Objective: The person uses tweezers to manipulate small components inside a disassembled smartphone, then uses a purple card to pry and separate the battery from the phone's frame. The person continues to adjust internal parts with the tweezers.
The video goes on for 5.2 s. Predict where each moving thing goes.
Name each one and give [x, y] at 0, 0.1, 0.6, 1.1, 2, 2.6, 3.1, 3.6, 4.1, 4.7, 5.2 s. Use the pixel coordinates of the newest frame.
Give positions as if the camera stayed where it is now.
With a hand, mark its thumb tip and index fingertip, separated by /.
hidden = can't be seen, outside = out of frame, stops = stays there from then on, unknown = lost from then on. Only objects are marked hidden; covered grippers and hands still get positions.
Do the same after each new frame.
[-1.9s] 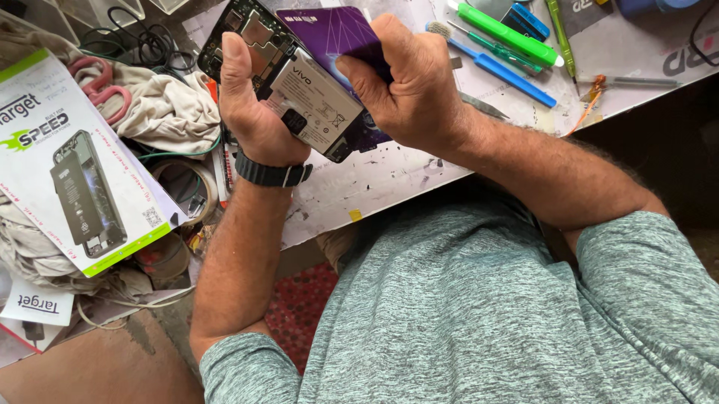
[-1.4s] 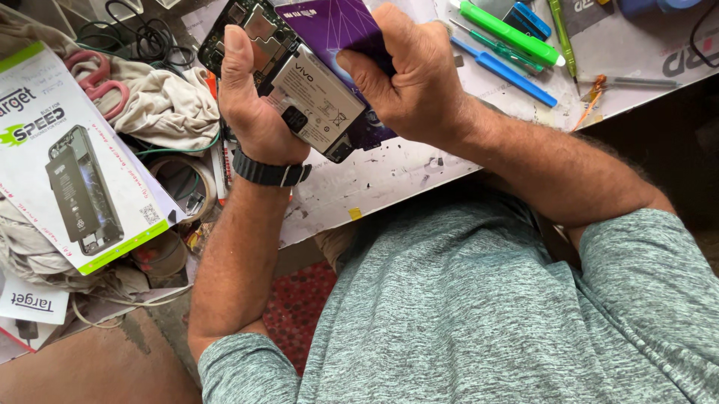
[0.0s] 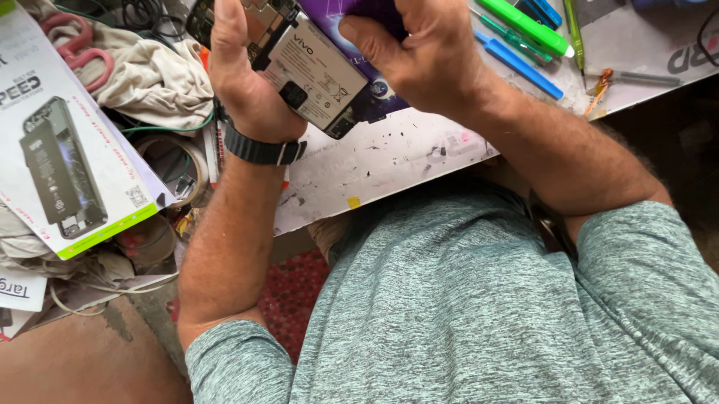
opened smartphone with silver battery: [286, 54] [286, 50] [286, 54] [287, 53] [277, 49] [279, 44] [271, 44] [215, 31] [222, 28] [284, 12] [312, 17]
purple plastic card: [353, 39] [356, 34] [361, 29] [361, 35] [357, 52] [363, 51] [357, 51] [327, 59] [331, 55] [409, 2] [414, 6]
left hand: [219, 13]/outside [219, 15]/outside [216, 20]/[275, 5] [214, 14]/outside [202, 22]/outside [208, 27]/outside [197, 22]/outside [132, 17]/outside [153, 18]/outside [95, 28]/outside outside
right hand: [345, 28]/[349, 8] [343, 30]/[345, 10] [341, 40]/[347, 7] [354, 37]/[352, 10] [357, 5]/[358, 32] [358, 9]/[358, 40] [353, 6]/[342, 29] [330, 23]/[315, 29] [332, 29]/outside outside outside/[407, 2]

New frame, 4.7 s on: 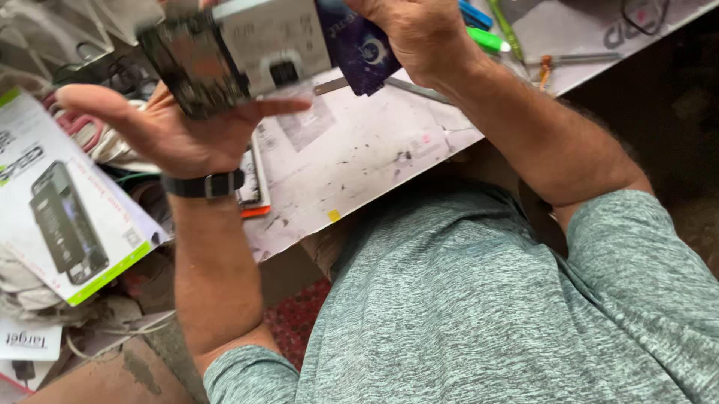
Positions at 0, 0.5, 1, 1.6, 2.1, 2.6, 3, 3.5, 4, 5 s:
opened smartphone with silver battery: [236, 56] [265, 56] [261, 56] [267, 52] [272, 56] [277, 68] [311, 79] [314, 76] [310, 99] [304, 94]
purple plastic card: [353, 28] [356, 31] [351, 35] [352, 30] [358, 26] [364, 24] [355, 9] [361, 22] [312, 18] [341, 34]
left hand: [70, 97]/[209, 10] [162, 38]/[231, 21] [167, 40]/[224, 15] [182, 52]/[229, 11] [174, 58]/[228, 13] [159, 79]/[288, 41] [273, 148]/[312, 50] [306, 147]/[327, 52] [303, 144]/[332, 73] [252, 51]/[324, 61]
right hand: outside/[346, 1] [353, 0]/[350, 29] outside/[347, 21] outside/[346, 20] outside/[346, 4] outside/[363, 2] [379, 12]/[382, 16] [351, 33]/[350, 34] [344, 23]/[356, 8] [342, 20]/[349, 28]

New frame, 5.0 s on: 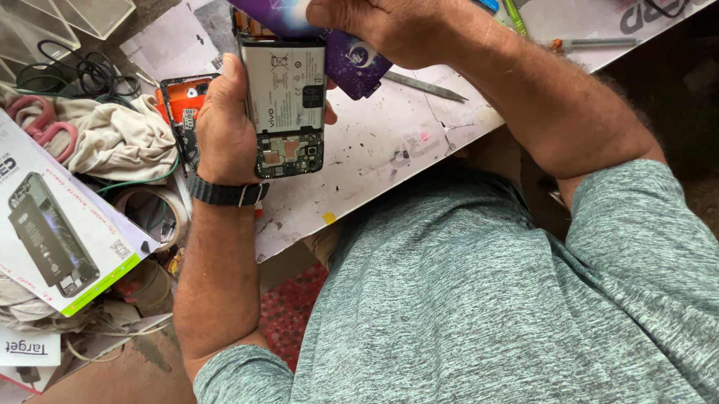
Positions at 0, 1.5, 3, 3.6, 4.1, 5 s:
opened smartphone with silver battery: [283, 97] [293, 97] [302, 106] [305, 104] [302, 101] [308, 105]
purple plastic card: [320, 28] [286, 41] [305, 48] [314, 56] [307, 63] [312, 56]
left hand: [222, 57]/[303, 60] [258, 78]/[315, 74] [272, 79]/[324, 83] [279, 85]/[323, 90] [275, 80]/[321, 85] [280, 81]/[327, 88]
right hand: [319, 14]/[329, 21] [325, 35]/[320, 37] [321, 75]/[329, 48] [328, 80]/[334, 60] [321, 91]/[313, 62] [321, 78]/[329, 68]

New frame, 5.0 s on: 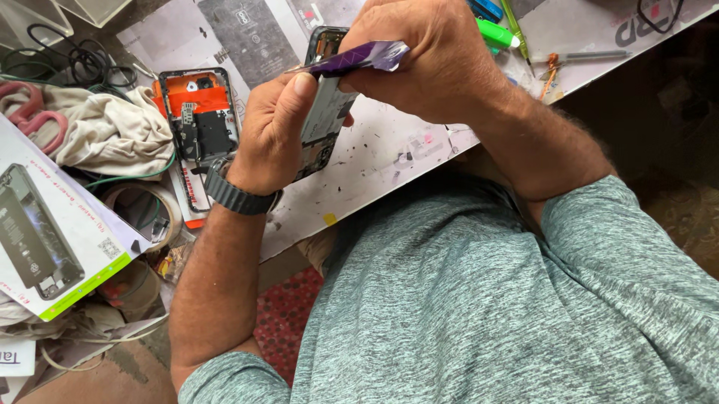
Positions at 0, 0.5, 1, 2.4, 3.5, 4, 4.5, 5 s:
opened smartphone with silver battery: [325, 108] [310, 96] [306, 95] [314, 87] [321, 89] [316, 94] [318, 100] [320, 101]
purple plastic card: [353, 59] [411, 27] outside stops
left hand: [301, 82]/[342, 92] [277, 76]/[320, 68] [285, 87]/[319, 68] [301, 87]/[334, 58] [306, 81]/[328, 63] [300, 80]/[331, 78] [306, 86]/[336, 78] [304, 90]/[339, 90]

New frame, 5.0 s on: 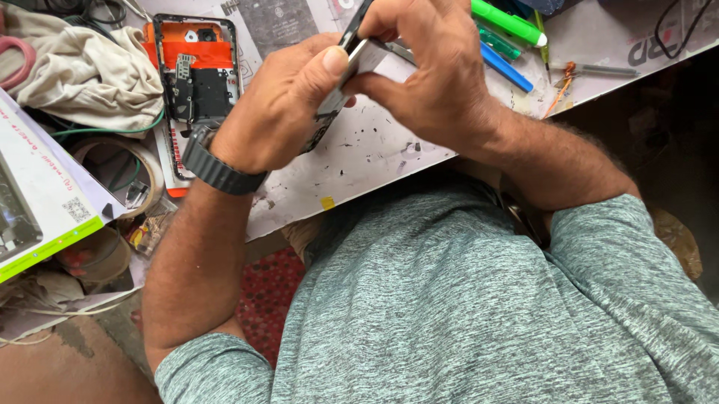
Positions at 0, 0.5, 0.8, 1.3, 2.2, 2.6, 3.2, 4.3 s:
opened smartphone with silver battery: [346, 72] [336, 23] outside outside outside outside outside outside
left hand: [336, 56]/[364, 65] [204, 60]/outside [278, 23]/outside [275, 12]/outside [285, 28]/outside [274, 31]/outside [288, 35]/outside [270, 35]/outside
right hand: [350, 83]/[372, 45] [391, 5]/outside [340, 23]/outside [306, 92]/[323, 11] [300, 120]/[318, 34] [302, 121]/[322, 39] [308, 113]/[335, 25] [335, 140]/[334, 97]

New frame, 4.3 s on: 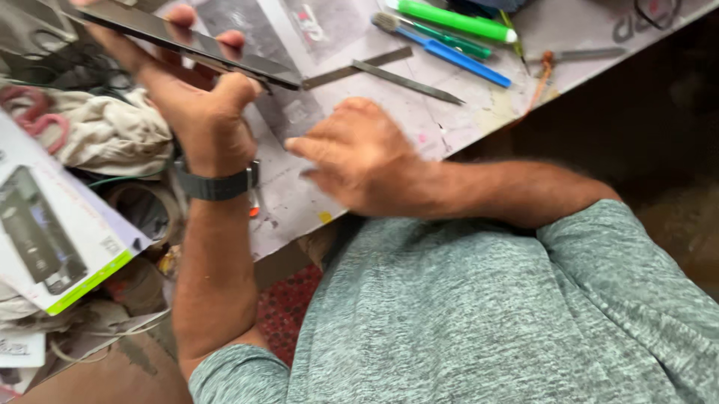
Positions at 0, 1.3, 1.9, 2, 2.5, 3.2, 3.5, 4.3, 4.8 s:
opened smartphone with silver battery: [191, 45] [220, 50] [215, 48] [212, 43] [213, 42] [210, 47] [207, 45] [205, 45] [218, 43]
metal tweezers: [408, 83] [285, 88] [276, 86] [275, 86] [268, 83] [258, 76] [264, 75] [256, 70] [262, 68]
left hand: [247, 85]/[103, 23] [255, 76]/[132, 31] [272, 53]/[124, 23] [276, 49]/[119, 20] [260, 56]/[120, 17] [251, 69]/[119, 21] [253, 69]/[114, 18] [250, 78]/[93, 28] [256, 78]/[114, 18]
right hand: [313, 168]/[301, 131] [306, 93]/[311, 85] [297, 105]/[304, 111] [296, 107]/[303, 113] [302, 92]/[299, 97] [298, 89]/[296, 81] [301, 84]/[291, 79] [296, 84]/[288, 83] [304, 78]/[292, 70]

